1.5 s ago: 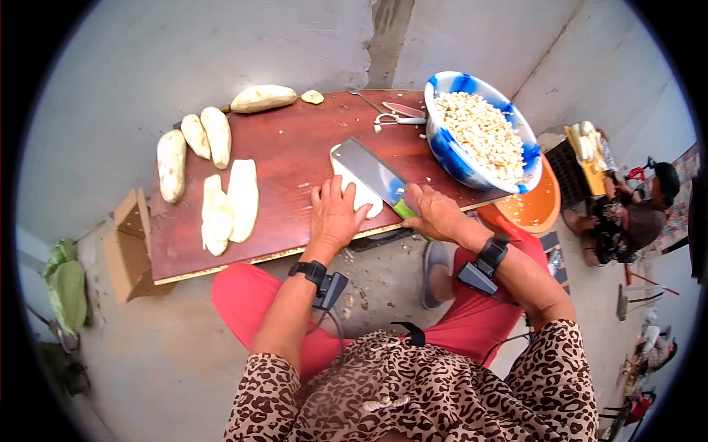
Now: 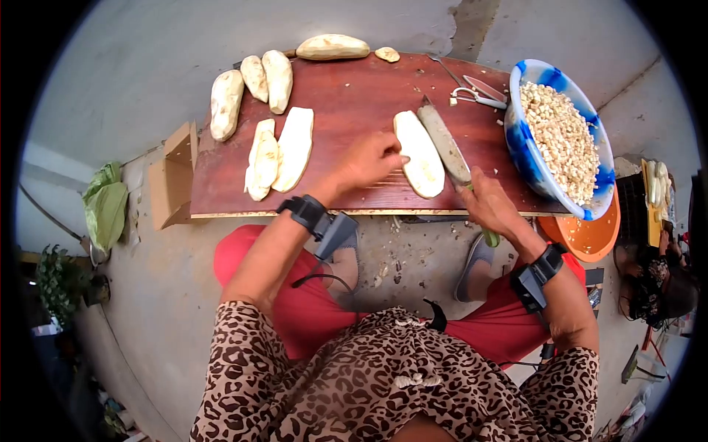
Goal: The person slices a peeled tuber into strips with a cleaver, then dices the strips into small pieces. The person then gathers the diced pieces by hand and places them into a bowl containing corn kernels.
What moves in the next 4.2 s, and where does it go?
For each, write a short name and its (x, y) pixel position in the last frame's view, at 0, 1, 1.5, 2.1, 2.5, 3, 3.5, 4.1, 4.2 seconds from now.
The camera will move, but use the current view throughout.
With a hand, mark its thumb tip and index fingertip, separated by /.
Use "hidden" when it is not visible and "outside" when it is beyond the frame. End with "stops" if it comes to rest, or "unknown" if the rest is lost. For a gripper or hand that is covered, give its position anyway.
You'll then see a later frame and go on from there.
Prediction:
cleaver with green handle: (448, 151) (450, 149) (439, 149) (440, 137) (433, 147) (420, 136) (429, 150) stops
left hand: (403, 162)/(398, 154) (411, 178)/(414, 163) (423, 177)/(414, 147) (425, 172)/(422, 147) (424, 167)/(423, 145) (422, 166)/(421, 144) (422, 166)/(420, 148) (416, 163)/(419, 146) (414, 162)/(417, 147)
right hand: (461, 190)/(471, 186) (463, 183)/(470, 176) (455, 195)/(463, 187) (462, 184)/(457, 147) (459, 196)/(452, 149) (448, 197)/(441, 142) (458, 205)/(452, 151) (453, 196)/(453, 144) (451, 199)/(449, 146)

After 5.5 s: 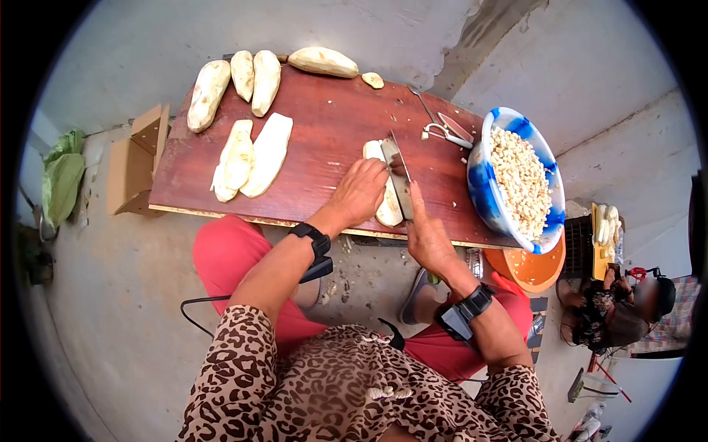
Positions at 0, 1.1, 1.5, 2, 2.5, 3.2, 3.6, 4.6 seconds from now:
cleaver with green handle: (399, 179) (385, 158) (395, 182) (395, 178) (377, 150) (394, 187) (391, 182) (391, 194)
left hand: (380, 188)/(387, 173) (382, 188)/(384, 177) (381, 189)/(382, 179) (377, 194)/(381, 179) (377, 193)/(381, 181) stops
right hand: (414, 227)/(421, 180) (403, 205)/(406, 156) (409, 236)/(417, 189) (413, 229)/(419, 180) (389, 203)/(398, 154) (410, 236)/(417, 190) (409, 231)/(415, 183) (407, 245)/(414, 197)

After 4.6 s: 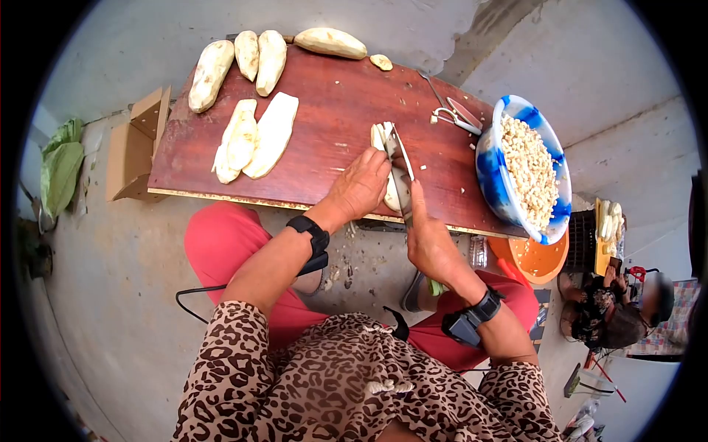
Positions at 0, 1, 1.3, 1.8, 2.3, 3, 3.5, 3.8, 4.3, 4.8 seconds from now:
cleaver with green handle: (400, 177) (392, 162) (381, 131) (397, 172) (401, 170) (382, 144) (397, 175) (400, 175) (384, 157) (390, 169)
right hand: (416, 230)/(425, 180) (410, 219)/(414, 171) (394, 189)/(401, 140) (410, 227)/(419, 178) (418, 223)/(425, 175) (398, 201)/(401, 152) (409, 226)/(423, 179) (417, 229)/(426, 180) (403, 223)/(404, 174) (402, 228)/(412, 179)

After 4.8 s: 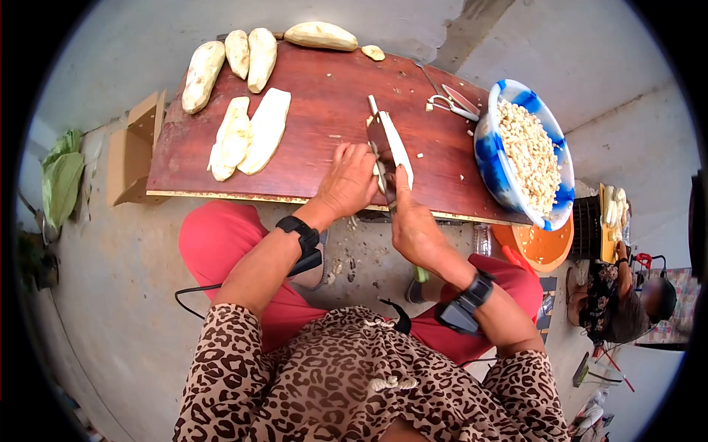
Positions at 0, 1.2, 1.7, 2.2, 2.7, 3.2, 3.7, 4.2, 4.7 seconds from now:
cleaver with green handle: (384, 158) (465, 140) (465, 139) (464, 167) (460, 167) (447, 160) (450, 161) (444, 166) (437, 157)
left hand: (374, 177)/(373, 163) (381, 200)/(410, 152) (400, 180)/(387, 143) (372, 169)/(373, 130) (367, 149)/(367, 142) (380, 169)/(387, 131) (376, 159)/(380, 140) (391, 165)/(392, 138) (373, 185)/(373, 142)
right hand: (399, 218)/(407, 167) (461, 194)/(485, 149) (465, 192)/(485, 152) (467, 217)/(481, 176) (463, 213)/(478, 174) (453, 215)/(465, 170) (456, 214)/(468, 170) (451, 217)/(463, 173) (441, 209)/(455, 165)

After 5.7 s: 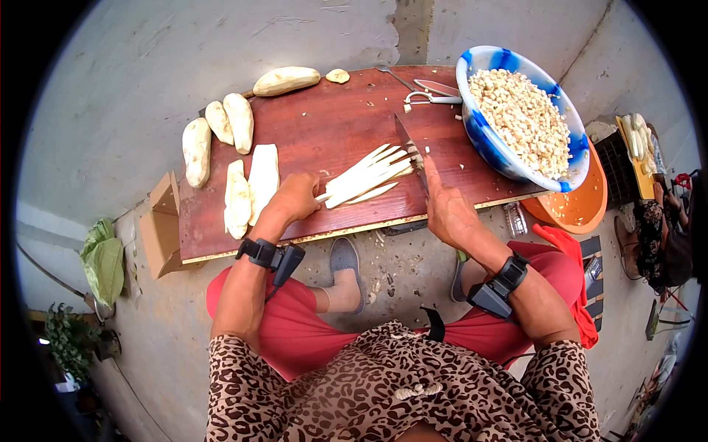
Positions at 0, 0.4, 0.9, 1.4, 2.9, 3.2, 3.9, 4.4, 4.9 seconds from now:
cleaver with green handle: (413, 156) (411, 156) (416, 156) (410, 158) (407, 154) (400, 157) (394, 152) stops
left hand: (315, 204)/(311, 196) (321, 194)/(320, 192) (352, 194)/(340, 166) (374, 201)/(363, 165) (402, 174)/(390, 152) (398, 174)/(394, 157) (397, 178)/(397, 167) (397, 178)/(397, 161) (397, 177)/(396, 160)
right hand: (437, 208)/(434, 160) (434, 206)/(431, 160) (432, 202)/(434, 158) (434, 203)/(431, 159) (441, 202)/(428, 155) (438, 203)/(424, 157) (425, 194)/(415, 149) stops

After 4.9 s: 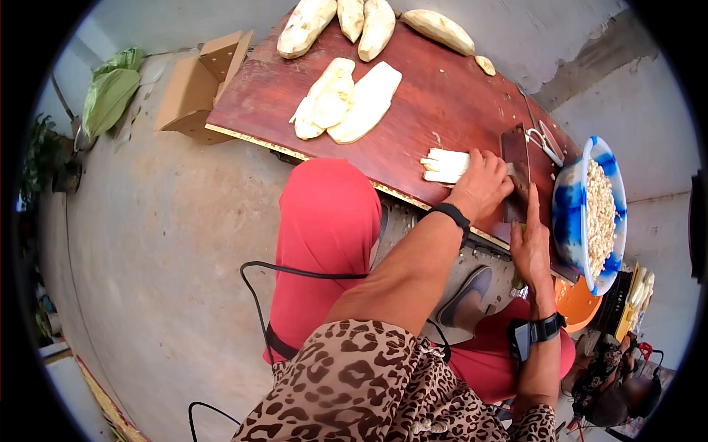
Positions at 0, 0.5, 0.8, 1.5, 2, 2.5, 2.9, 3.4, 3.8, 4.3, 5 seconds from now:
cleaver with green handle: (517, 173) (517, 175) (525, 174) (503, 181) (507, 184) (510, 190) (505, 178) (548, 188) (531, 182) (527, 183) (533, 175)
peeled white tuber slice: (464, 169) (460, 170) (468, 169) (446, 163) (468, 181) (456, 171) (441, 157) (476, 171) (468, 170) stops
left hand: (494, 191)/(501, 176) (496, 189)/(504, 178) (500, 194)/(502, 174) (468, 184)/(472, 177) (476, 208)/(486, 202) (483, 188)/(477, 183) (473, 174)/(475, 154) (496, 190)/(507, 166) (495, 190)/(507, 176) stops
right hand: (518, 225)/(536, 181) (517, 228)/(533, 185) (507, 225)/(528, 183) (466, 207)/(492, 166) (468, 206)/(496, 174) (473, 209)/(499, 185) (479, 194)/(501, 164) (540, 243)/(559, 203) (530, 246)/(546, 202) (531, 246)/(540, 200) (534, 234)/(548, 192)

